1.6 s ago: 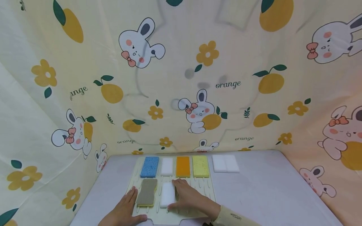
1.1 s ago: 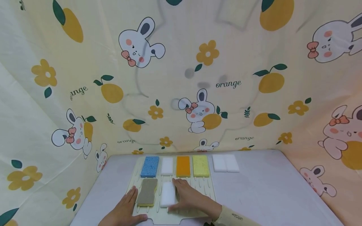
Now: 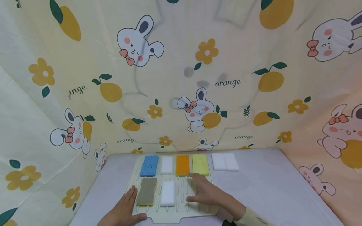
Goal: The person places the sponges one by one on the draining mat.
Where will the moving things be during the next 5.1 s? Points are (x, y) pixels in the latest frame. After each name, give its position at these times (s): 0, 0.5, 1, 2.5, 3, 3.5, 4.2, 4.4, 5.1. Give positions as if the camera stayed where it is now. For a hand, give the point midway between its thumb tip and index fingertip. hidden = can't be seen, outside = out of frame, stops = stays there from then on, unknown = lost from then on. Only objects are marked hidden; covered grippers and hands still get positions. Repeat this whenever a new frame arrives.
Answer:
white rectangular sponge: (231, 162) (231, 162) (231, 162) (231, 162) (231, 161) (232, 161) (232, 163) (230, 165) (222, 170)
right hand: (191, 186) (204, 178) (217, 171) (232, 160) (233, 162) (235, 162) (235, 164) (233, 165) (225, 169)

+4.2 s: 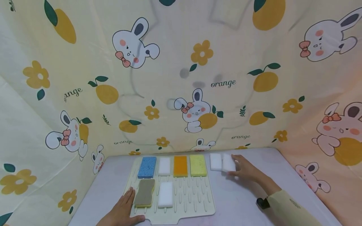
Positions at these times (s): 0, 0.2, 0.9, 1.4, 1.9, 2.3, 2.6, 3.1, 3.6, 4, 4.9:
white rectangular sponge: (228, 163) (227, 164) (219, 170) (213, 173) (206, 178) (200, 181) (196, 182) (190, 186) (185, 190) stops
right hand: (233, 164) (230, 165) (222, 169) (215, 173) (208, 178) (202, 181) (199, 182) (192, 186) (187, 190) stops

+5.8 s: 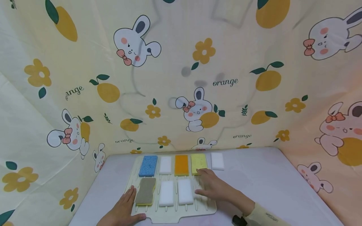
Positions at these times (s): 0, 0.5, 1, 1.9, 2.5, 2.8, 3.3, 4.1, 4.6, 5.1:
right hand: (199, 181) (211, 173) (217, 166) (218, 160) (219, 160) (219, 160) (219, 160) (220, 162) (220, 164) (219, 167)

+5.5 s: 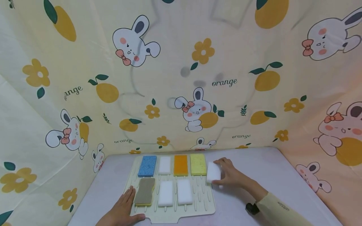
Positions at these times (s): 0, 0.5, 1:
white rectangular sponge: (214, 173) (210, 179) hidden

